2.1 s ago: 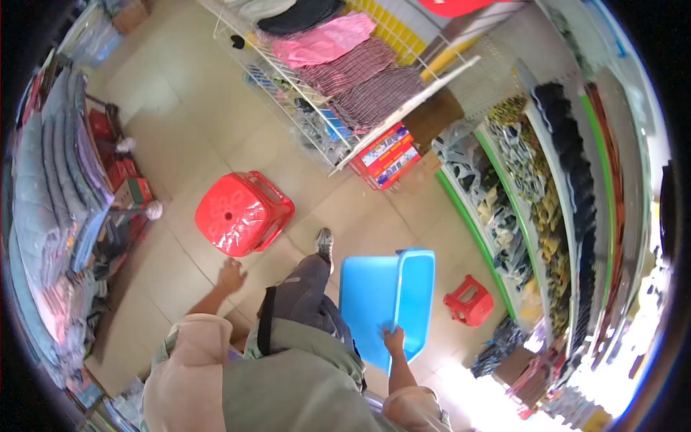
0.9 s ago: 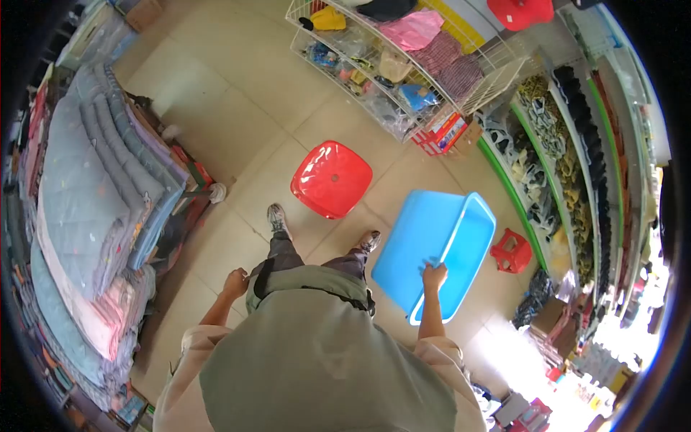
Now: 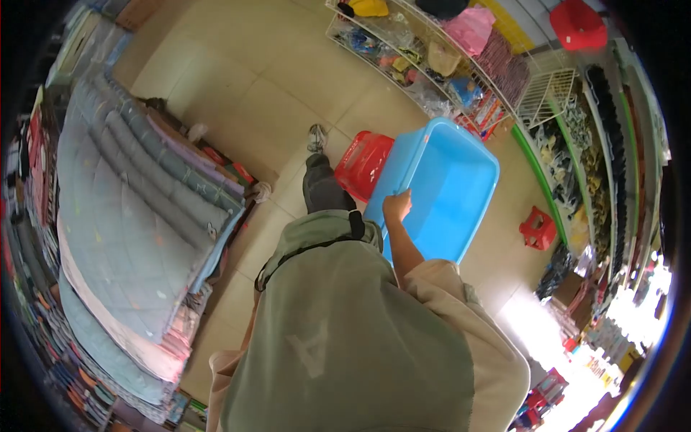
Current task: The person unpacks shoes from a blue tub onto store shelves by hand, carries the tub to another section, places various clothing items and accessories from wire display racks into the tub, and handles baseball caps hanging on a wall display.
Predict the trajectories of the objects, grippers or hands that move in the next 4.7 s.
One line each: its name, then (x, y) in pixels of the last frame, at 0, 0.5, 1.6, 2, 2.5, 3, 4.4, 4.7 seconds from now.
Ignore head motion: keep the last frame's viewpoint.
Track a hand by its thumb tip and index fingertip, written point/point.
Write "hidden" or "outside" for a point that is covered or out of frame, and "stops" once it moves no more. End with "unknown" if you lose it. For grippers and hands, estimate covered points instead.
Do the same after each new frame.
blue plastic tub: (437, 192) (437, 198) (411, 180) (421, 168) (421, 171) (425, 167) stops
right hand: (394, 197)/(403, 191) (393, 195)/(397, 190) (363, 152)/(367, 152) (376, 138)/(380, 138) (370, 130)/(383, 141) (430, 123)/(429, 135) (517, 82)/(514, 90) (509, 85)/(505, 90)

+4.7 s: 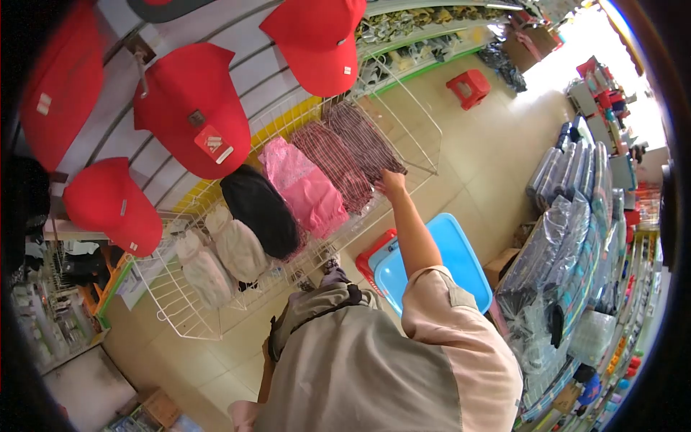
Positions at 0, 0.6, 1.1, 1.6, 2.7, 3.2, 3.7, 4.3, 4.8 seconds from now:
dark plaid sleeve covers: (363, 140) (364, 137) (428, 175) (399, 302) (427, 297) (432, 266) stops
left hand: (258, 395)/(250, 397) (265, 399)/(252, 402) (261, 318)/(260, 316) (287, 307)/(295, 296) (428, 282)/(428, 273) (430, 263)/(426, 256) (408, 273)/(408, 273) (369, 265)/(371, 264) (345, 261)/(348, 261)
right hand: (380, 169)/(381, 170) (385, 159)/(388, 155) (450, 198)/(454, 173) (438, 372)/(444, 342) (455, 334)/(461, 328) (435, 302)/(440, 303) (422, 288)/(427, 286) (396, 210)/(397, 206) (346, 198)/(356, 197)

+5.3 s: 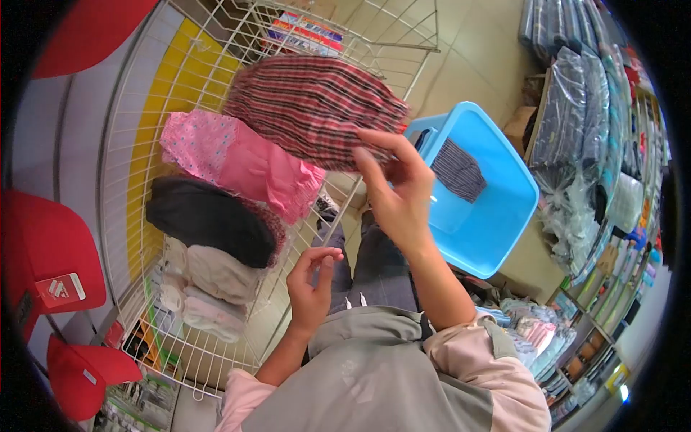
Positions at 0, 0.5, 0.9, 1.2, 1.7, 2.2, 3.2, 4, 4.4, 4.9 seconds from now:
red plaid sleeve covers: (316, 110) (422, 175) (524, 233) (530, 240) (493, 234) (445, 210) (435, 204) stops
pink floral sleeve covers: (242, 162) (242, 162) (242, 162) (242, 162) (242, 162) (242, 162) (242, 162) (238, 162) (234, 160) (323, 237)
left hand: (329, 257)/(334, 253) (391, 251)/(391, 241) (483, 234)/(478, 212) (466, 188)/(455, 184) (466, 180)/(470, 199) (432, 186)/(418, 170) (440, 199)/(437, 196) (338, 282)/(341, 278) (314, 292)/(318, 289) (312, 275)/(321, 256)
right hand: (357, 157)/(362, 134) (478, 222)/(502, 199) (551, 268)/(553, 241) (542, 263)/(547, 246) (535, 242)/(527, 233) (478, 229)/(476, 231) (464, 195)/(462, 193) (298, 206)/(307, 159) (278, 214)/(295, 181) (362, 259)/(375, 218)

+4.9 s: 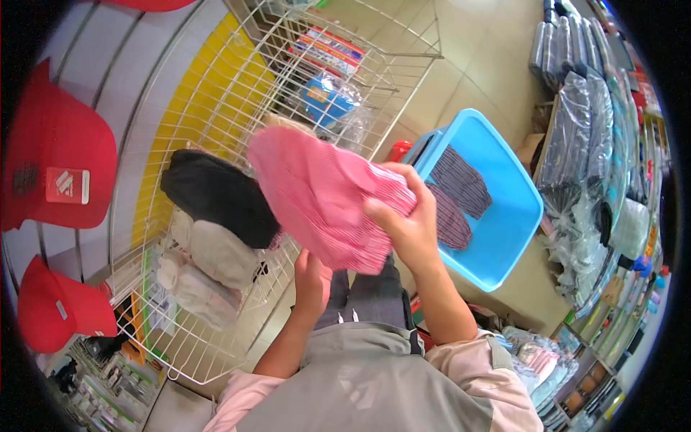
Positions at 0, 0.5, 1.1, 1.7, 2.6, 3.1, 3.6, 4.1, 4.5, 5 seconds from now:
pink floral sleeve covers: (327, 200) (416, 240) (467, 240) (471, 192) (464, 185) stops
red gingham sleeve covers in plastic wrap: (272, 203) (272, 203) (272, 203) (272, 203) (272, 203) (272, 203) (272, 203) (272, 203) (272, 203) (252, 199)
left hand: (312, 244)/(323, 230) (318, 223)/(363, 203) (413, 208)/(409, 194) (461, 170)/(451, 160) (465, 200)/(461, 198) (446, 213)/(444, 211) (315, 267)/(322, 267) (266, 282)/(273, 280) (262, 276)/(269, 274) (226, 266)/(237, 248)
right hand: (362, 202)/(376, 172) (472, 289)/(472, 253) (526, 281)/(527, 258) (508, 217)/(512, 213) (469, 213)/(472, 213) (465, 188)/(463, 186) (311, 224)/(314, 211) (254, 232)/(266, 207) (252, 232)/(262, 209) (237, 224)/(251, 201)

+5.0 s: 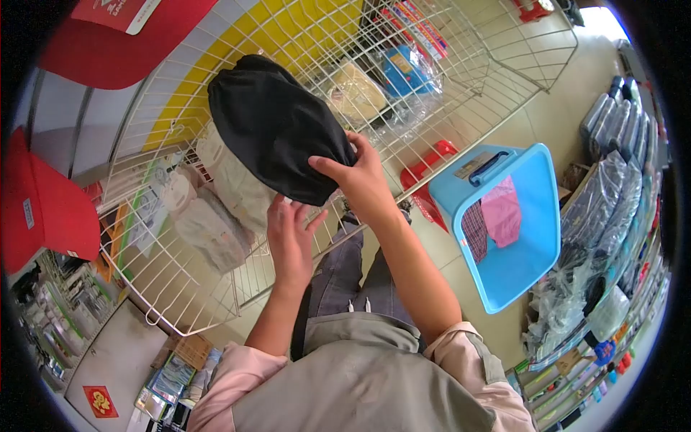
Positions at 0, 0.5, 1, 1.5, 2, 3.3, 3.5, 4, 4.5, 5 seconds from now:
black sleeve covers: (279, 130) (243, 160) (239, 171) (239, 164) (243, 170) (243, 170) (243, 170) (243, 170) (243, 170) (234, 161)
red gingham sleeve covers in plastic wrap: (318, 136) (301, 125) (280, 130) (335, 161) (448, 250) (460, 221) (461, 221) (469, 220) (477, 230) (477, 230)
left hand: (278, 206)/(293, 188) (248, 200)/(240, 188) (239, 223)/(223, 215) (277, 214)/(275, 202) (388, 220)/(376, 207) (507, 228)/(505, 216) (510, 233)/(507, 221) (507, 239)/(503, 229) (389, 236)/(388, 224) (273, 221)/(258, 201)
right hand: (313, 160)/(332, 140) (335, 174)/(362, 143) (320, 186)/(334, 162) (377, 218)/(392, 194) (507, 302)/(513, 278) (489, 253)/(493, 244) (489, 250)/(494, 241) (494, 246)/(501, 239) (495, 206)/(502, 196) (442, 197)/(446, 189)

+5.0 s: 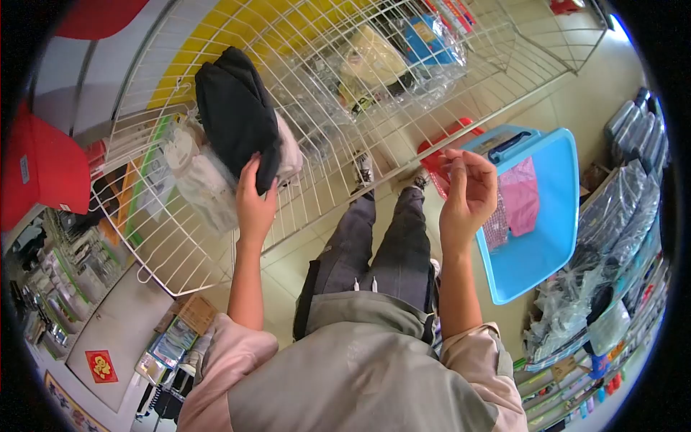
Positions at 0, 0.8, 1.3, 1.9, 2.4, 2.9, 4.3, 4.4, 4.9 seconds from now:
black sleeve covers: (238, 117) (297, 137) (330, 140) (468, 180) (568, 252) (568, 231) (508, 191) (508, 191) (522, 194)
left hand: (274, 179)/(259, 157) (303, 199)/(299, 178) (348, 204)/(331, 166) (500, 294)/(487, 199) (555, 226)/(536, 178) (577, 227)/(576, 209) (546, 225)/(543, 212) (534, 221)/(531, 207) (304, 175)/(275, 153)
right hand: (457, 162)/(462, 154) (315, 213)/(322, 180) (380, 200)/(377, 167) (472, 228)/(493, 198) (578, 304)/(580, 282) (576, 243)/(578, 239) (521, 226)/(514, 222) (519, 228)/(511, 225) (538, 227)/(537, 225)

